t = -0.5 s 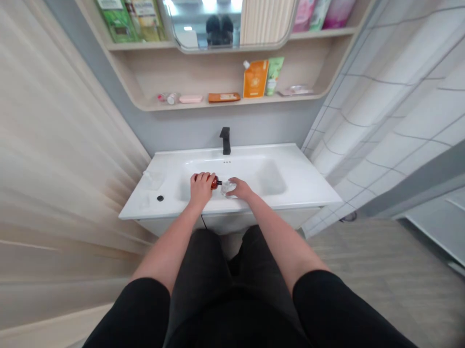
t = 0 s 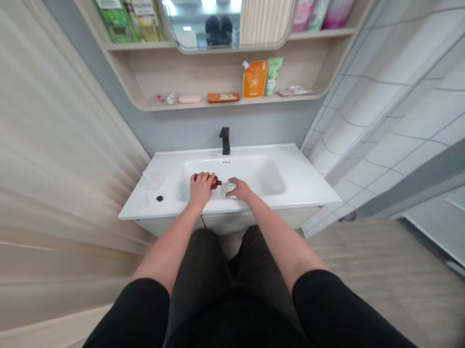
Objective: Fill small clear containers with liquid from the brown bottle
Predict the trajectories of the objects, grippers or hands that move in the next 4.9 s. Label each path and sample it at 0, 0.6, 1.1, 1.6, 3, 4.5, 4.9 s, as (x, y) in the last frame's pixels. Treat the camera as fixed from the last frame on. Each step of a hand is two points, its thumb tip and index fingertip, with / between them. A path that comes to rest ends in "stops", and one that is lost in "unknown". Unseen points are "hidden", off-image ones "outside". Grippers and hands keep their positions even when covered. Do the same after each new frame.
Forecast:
brown bottle: (209, 181) (209, 181) (210, 182) (210, 182) (225, 184) (227, 186) (227, 189)
black bottle cap: (159, 198) (159, 198) (159, 198) (159, 198) (159, 198) (188, 191) (222, 178)
small clear container: (228, 188) (228, 187) (232, 182) (297, 181) (306, 183) stops
left hand: (210, 184)/(216, 175) (213, 186)/(215, 174) (216, 187)/(209, 178) (216, 187)/(209, 178) (228, 190)/(218, 175) (200, 191)/(193, 191) (226, 179)/(223, 176)
right hand: (226, 195)/(227, 181) (226, 194)/(228, 181) (231, 188)/(236, 177) (293, 183)/(302, 176) (220, 197)/(226, 179) (220, 199)/(225, 184) (220, 201)/(221, 181)

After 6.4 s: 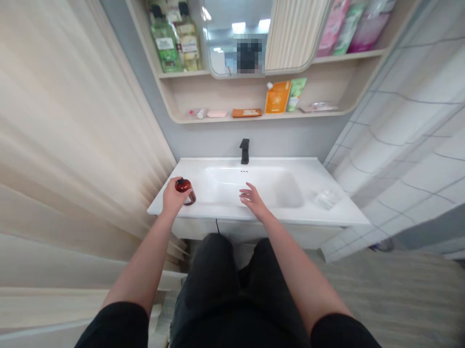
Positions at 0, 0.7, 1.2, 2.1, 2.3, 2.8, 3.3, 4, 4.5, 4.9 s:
brown bottle: (186, 191) (176, 190) stops
black bottle cap: (180, 182) (170, 179) stops
small clear container: (326, 199) (326, 199) (326, 207) (286, 215) (276, 217) (255, 227) (256, 231) stops
white pump top with tube: hidden hidden (165, 201) (213, 201) (241, 197) (252, 214) (255, 222) (258, 227) stops
left hand: (190, 189)/(181, 178) (165, 196)/(155, 192) (171, 202)/(166, 205) (212, 201)/(209, 196) (239, 198)/(234, 190) (254, 216)/(260, 207) (253, 226)/(265, 211) (253, 227)/(269, 215) (255, 229)/(272, 219) (254, 229)/(271, 219)
right hand: (241, 199)/(245, 183) (242, 198)/(251, 181) (315, 212)/(331, 206) unknown

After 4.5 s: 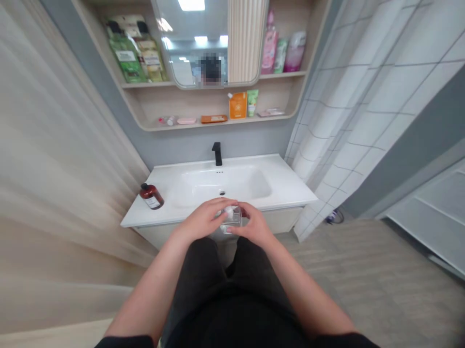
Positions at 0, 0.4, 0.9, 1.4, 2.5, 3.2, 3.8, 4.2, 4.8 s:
small clear container: (232, 218) (231, 219) (231, 220) (230, 221) (264, 194) (290, 182) stops
small clear container: hidden hidden hidden hidden hidden hidden (152, 179) (148, 174) (226, 210)
white pump top with tube: (229, 211) (228, 211) (229, 211) (227, 211) (268, 190) (295, 177) stops
white pump top with tube: hidden hidden hidden hidden hidden hidden hidden (145, 166) (220, 203)
left hand: (229, 214)/(241, 203) (228, 214)/(240, 204) (228, 215)/(241, 204) (231, 218)/(234, 203) (205, 201)/(204, 194) (199, 201)/(197, 197) (163, 178)/(151, 182) (156, 159)/(146, 166) (223, 207)/(227, 201)
right hand: (226, 230)/(231, 205) (226, 231)/(231, 206) (227, 231)/(231, 206) (227, 235)/(230, 207) (258, 199)/(269, 189) (283, 180)/(300, 177) (252, 191)/(254, 185) (251, 191)/(253, 186) (223, 223)/(220, 200)

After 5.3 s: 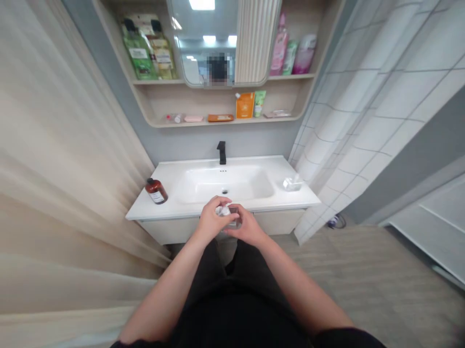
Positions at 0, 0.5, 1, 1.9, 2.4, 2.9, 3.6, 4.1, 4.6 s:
black bottle cap: (150, 181) (150, 181) (150, 181) (150, 181) (150, 181) (150, 181) (150, 181) (149, 179) (146, 208)
small clear container: (230, 217) (231, 220) (230, 220) (233, 220) (239, 212) (246, 188) stops
white pump top with tube: (225, 210) (228, 212) (226, 212) (218, 210) (194, 208) (172, 204) (148, 199) stops
left hand: (234, 216)/(231, 203) (231, 220)/(230, 201) (230, 219)/(227, 204) (220, 213)/(220, 205) (197, 213)/(192, 209) unknown
right hand: (224, 230)/(227, 208) (224, 233)/(228, 209) (223, 235)/(227, 211) (227, 231)/(230, 210) (234, 221)/(239, 204) (241, 190)/(250, 184) stops

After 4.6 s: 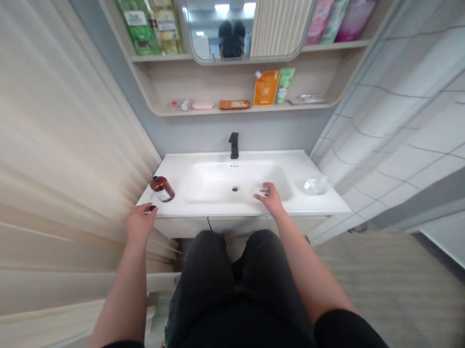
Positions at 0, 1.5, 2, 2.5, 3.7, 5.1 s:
brown bottle: (163, 189) (222, 182) (224, 183) (222, 183) (220, 180) (219, 179)
small clear container: (260, 189) (255, 191) (239, 189) stops
left hand: (155, 208)/(151, 204) (229, 187)/(221, 177) (228, 188)/(222, 176) (224, 186)/(226, 175) stops
right hand: (253, 195)/(263, 186) (252, 197)/(255, 184) (234, 193)/(241, 182) (235, 197)/(240, 183) stops

